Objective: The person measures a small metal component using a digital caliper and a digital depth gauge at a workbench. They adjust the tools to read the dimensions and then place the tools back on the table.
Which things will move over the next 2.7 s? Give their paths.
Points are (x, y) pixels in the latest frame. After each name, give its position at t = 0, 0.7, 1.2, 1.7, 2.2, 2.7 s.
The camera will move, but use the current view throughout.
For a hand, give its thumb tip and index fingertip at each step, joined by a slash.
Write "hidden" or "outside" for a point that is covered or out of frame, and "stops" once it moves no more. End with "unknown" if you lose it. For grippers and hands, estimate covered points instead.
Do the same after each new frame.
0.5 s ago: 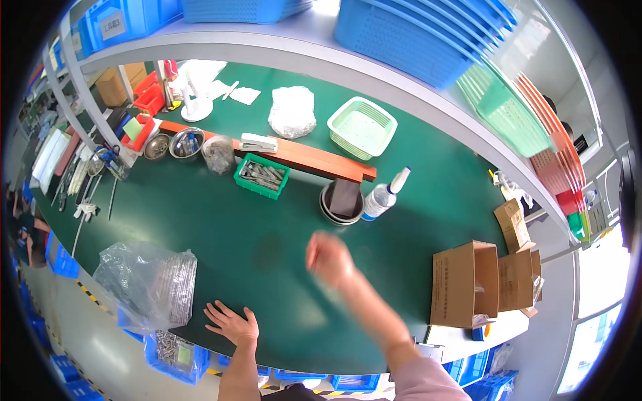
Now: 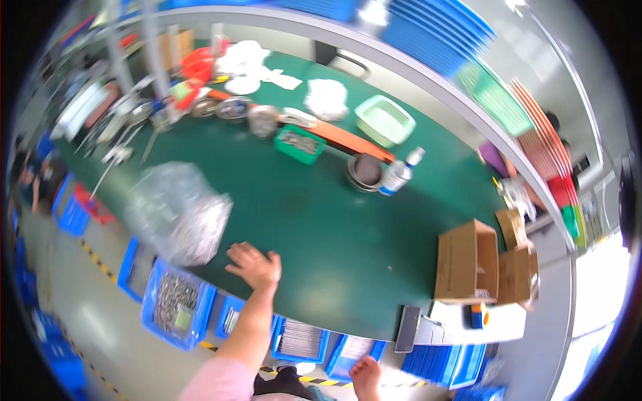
left hand: (269, 254)/(242, 243) outside outside outside (102, 370)/(103, 369) (68, 310)/(70, 312)
right hand: (365, 361)/(362, 364) outside outside (140, 362)/(146, 359) (112, 322)/(123, 324) (92, 274)/(100, 279)

